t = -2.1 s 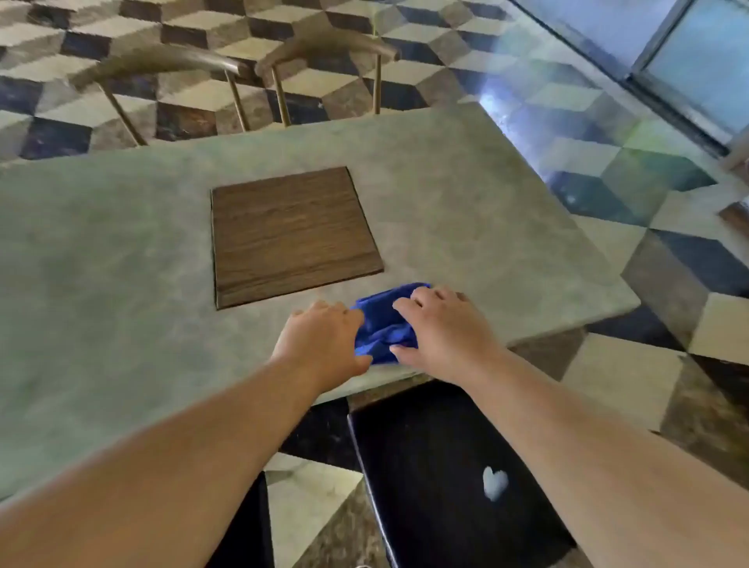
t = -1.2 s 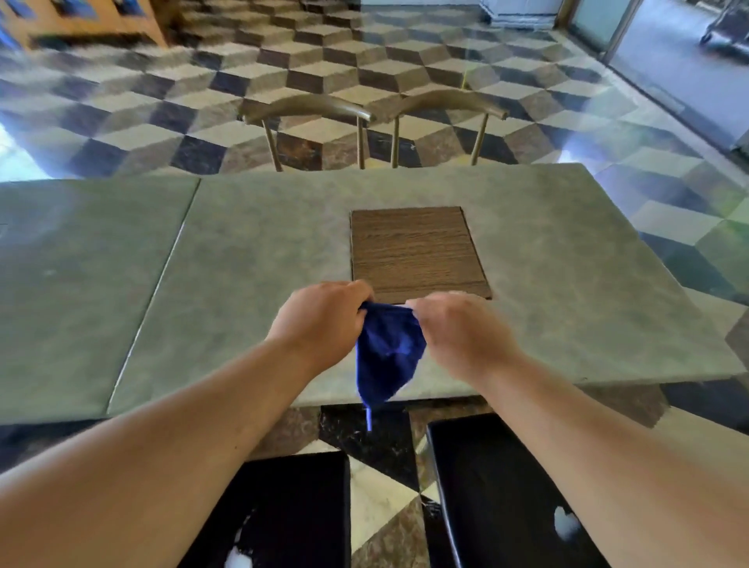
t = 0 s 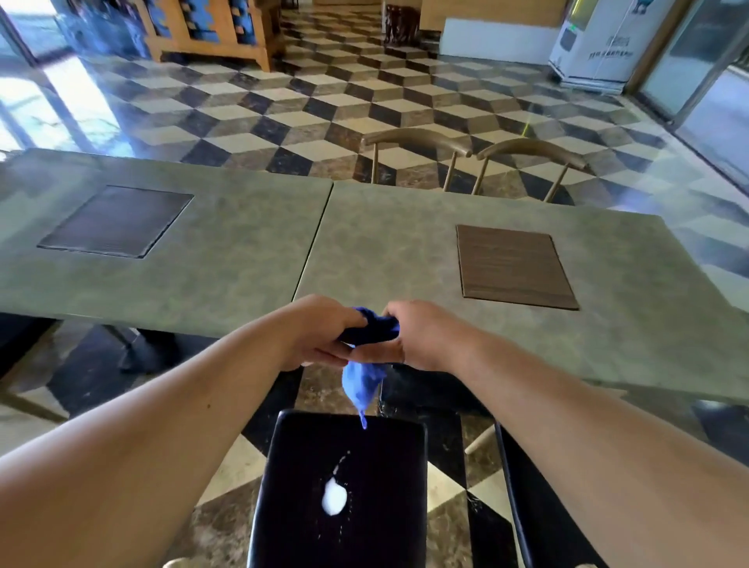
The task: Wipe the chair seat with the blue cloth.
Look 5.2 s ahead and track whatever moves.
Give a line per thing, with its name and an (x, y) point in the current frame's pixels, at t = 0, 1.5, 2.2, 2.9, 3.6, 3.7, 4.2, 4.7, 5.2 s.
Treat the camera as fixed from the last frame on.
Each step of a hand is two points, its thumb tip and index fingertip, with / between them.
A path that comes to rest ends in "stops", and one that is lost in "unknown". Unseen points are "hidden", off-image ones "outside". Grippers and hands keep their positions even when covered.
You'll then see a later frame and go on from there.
blue cloth: (365, 357) (295, 420) (288, 431) (283, 432) (310, 506) (317, 473) (324, 458) (333, 493) (345, 431)
left hand: (362, 324)/(364, 336) (272, 425)/(267, 416) (287, 475)/(252, 474) (261, 472)/(267, 491) (265, 472)/(259, 476) (266, 472)/(256, 467) (305, 475)/(290, 452) stops
right hand: (351, 355)/(386, 340) (329, 410)/(332, 407) (289, 451)/(289, 434) (289, 432)/(291, 427) (320, 501)/(318, 492) (334, 454)/(334, 447) (338, 465)/(340, 458) (347, 474)/(346, 469) (357, 445)/(357, 437)

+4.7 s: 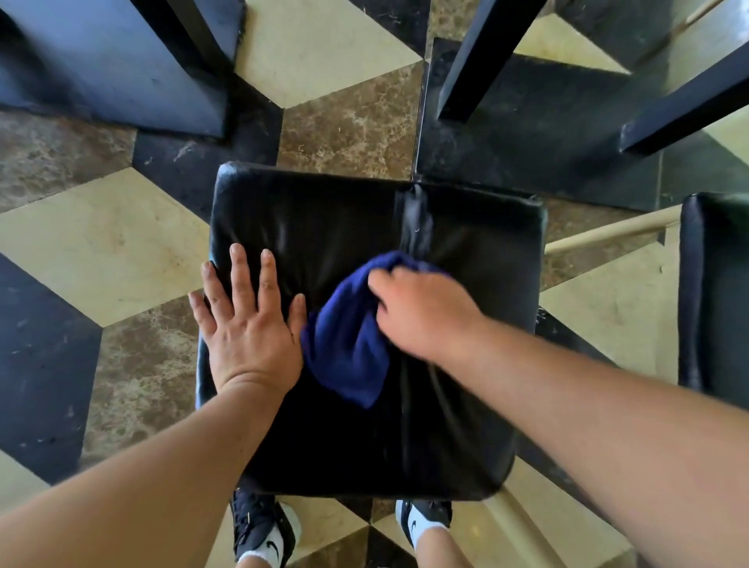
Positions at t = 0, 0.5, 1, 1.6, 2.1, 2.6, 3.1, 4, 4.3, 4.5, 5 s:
blue cloth: (355, 328) (376, 213) (398, 370) (427, 244) (437, 397) (474, 257) (458, 352) (270, 419) (387, 362) (304, 269) (195, 303)
left hand: (296, 296)/(257, 256) (296, 296)/(259, 255) (295, 298)/(256, 257) (382, 311)/(342, 256) (387, 312)/(337, 261) (388, 311)/(341, 260) (388, 312)/(338, 262) (236, 275)/(204, 236) (234, 270)/(207, 234) (196, 240)/(238, 272) (159, 242)/(208, 302)
right hand: (383, 297)/(380, 286) (403, 242)/(402, 228) (443, 347)/(437, 335) (472, 221)/(466, 209) (474, 397)/(465, 386) (513, 278)/(517, 263) (496, 346)/(497, 331) (311, 426)/(298, 411) (414, 330)/(409, 313) (305, 241)/(298, 226) (160, 372)/(172, 363)

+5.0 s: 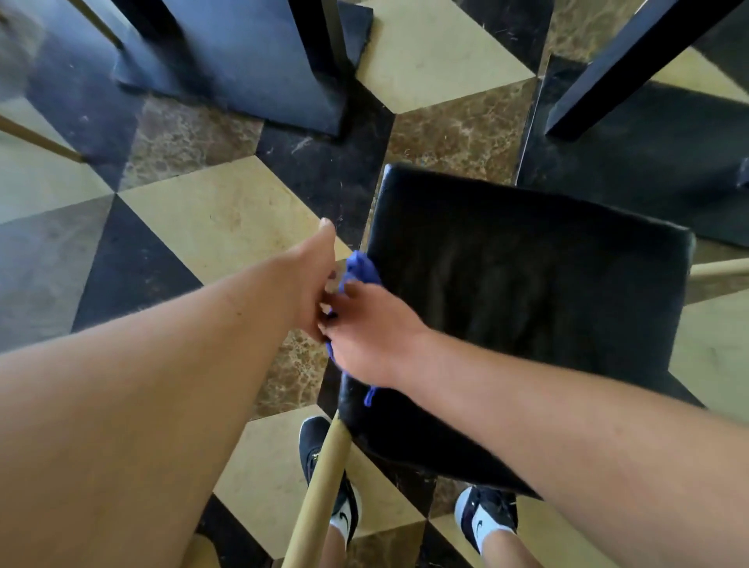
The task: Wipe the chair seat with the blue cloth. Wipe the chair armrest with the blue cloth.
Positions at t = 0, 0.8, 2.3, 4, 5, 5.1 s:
blue cloth: (357, 281) (420, 186) (645, 355) (339, 504) outside outside
left hand: (335, 224)/(352, 283) (458, 211)/(417, 164) (612, 308)/(598, 247) (320, 511)/(338, 507) outside/(225, 517) outside
right hand: (328, 336)/(329, 331) (479, 175)/(465, 169) (663, 426)/(657, 416) (351, 517)/(322, 506) outside outside

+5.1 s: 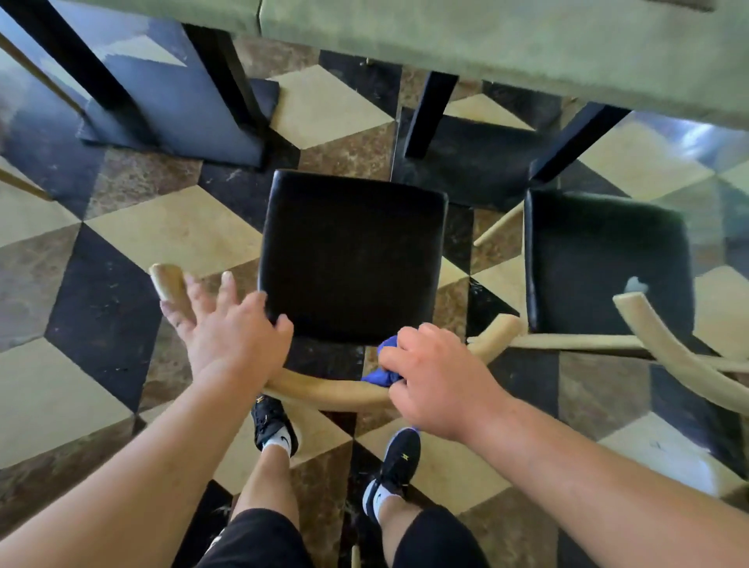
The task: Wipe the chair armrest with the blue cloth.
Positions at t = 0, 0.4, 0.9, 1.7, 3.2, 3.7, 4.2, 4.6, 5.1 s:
blue cloth: (386, 363) (467, 314) (434, 345) (480, 317) (552, 210) (587, 284) (620, 230) (636, 275) (656, 308)
left hand: (283, 309)/(267, 291) (484, 386)/(440, 372) (468, 349)/(428, 393) (465, 349)/(458, 369) (561, 269)/(546, 233) (555, 269)/(533, 238) (583, 253)/(573, 221) stops
right hand: (404, 384)/(406, 379) (501, 338)/(489, 327) (441, 344)/(436, 348) (488, 301)/(474, 314) (557, 221)/(545, 214) (592, 280)/(579, 281) (630, 229)/(623, 223) (642, 276)/(638, 277) (669, 311)/(662, 317)

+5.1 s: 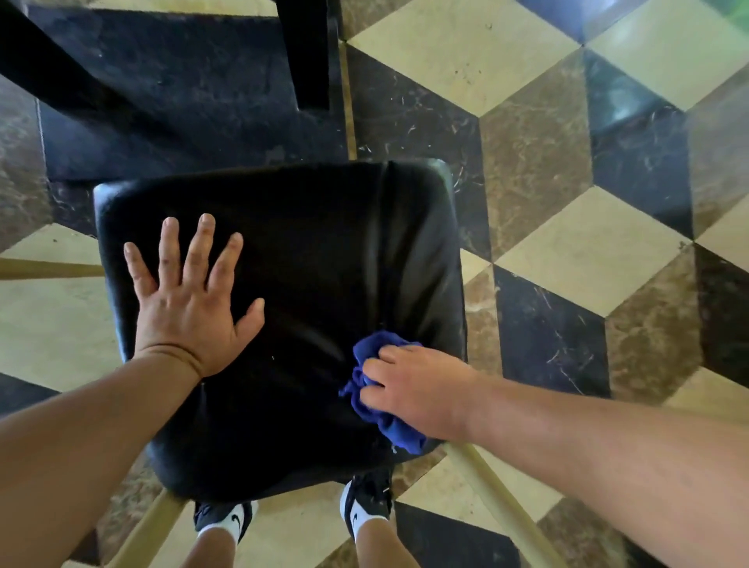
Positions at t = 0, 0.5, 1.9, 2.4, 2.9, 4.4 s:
blue cloth: (380, 392) (412, 206) (317, 277) (82, 242) (159, 217) (388, 444)
left hand: (257, 299)/(224, 234) (256, 300)/(222, 234) (262, 299)/(231, 236) (251, 301)/(241, 253) (255, 297)/(229, 244) (253, 290)/(233, 234)
right hand: (398, 399)/(392, 407) (440, 201)/(429, 190) (330, 269)/(323, 256) (66, 209)/(60, 216) (171, 193)/(159, 184) (433, 452)/(411, 450)

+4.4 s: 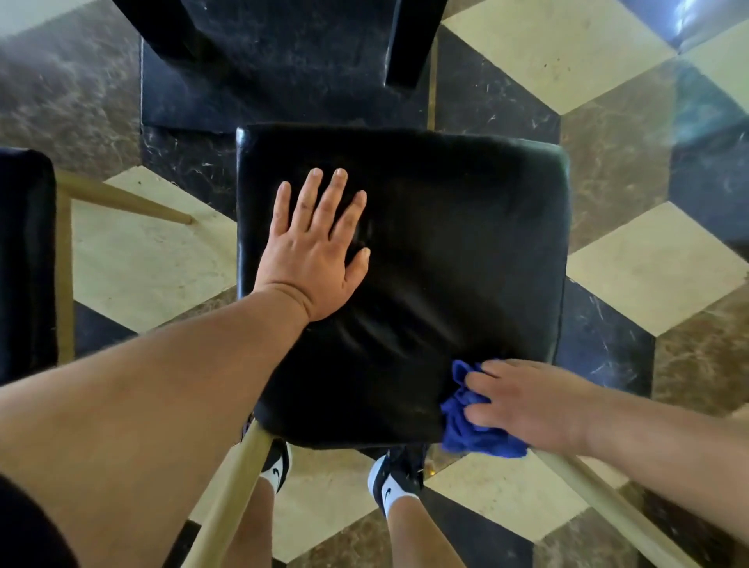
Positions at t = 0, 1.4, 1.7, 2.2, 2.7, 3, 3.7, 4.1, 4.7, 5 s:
blue cloth: (470, 416) (249, 420) (262, 466) outside hidden outside outside (693, 565) (585, 439) (539, 288)
left hand: (364, 247)/(352, 190) (322, 293)/(349, 238) (218, 451)/(238, 423) outside outside outside outside outside (556, 449)/(522, 438) (521, 325)/(484, 277)
right hand: (516, 431)/(498, 424) (265, 405)/(249, 396) (255, 448)/(241, 453) outside unknown

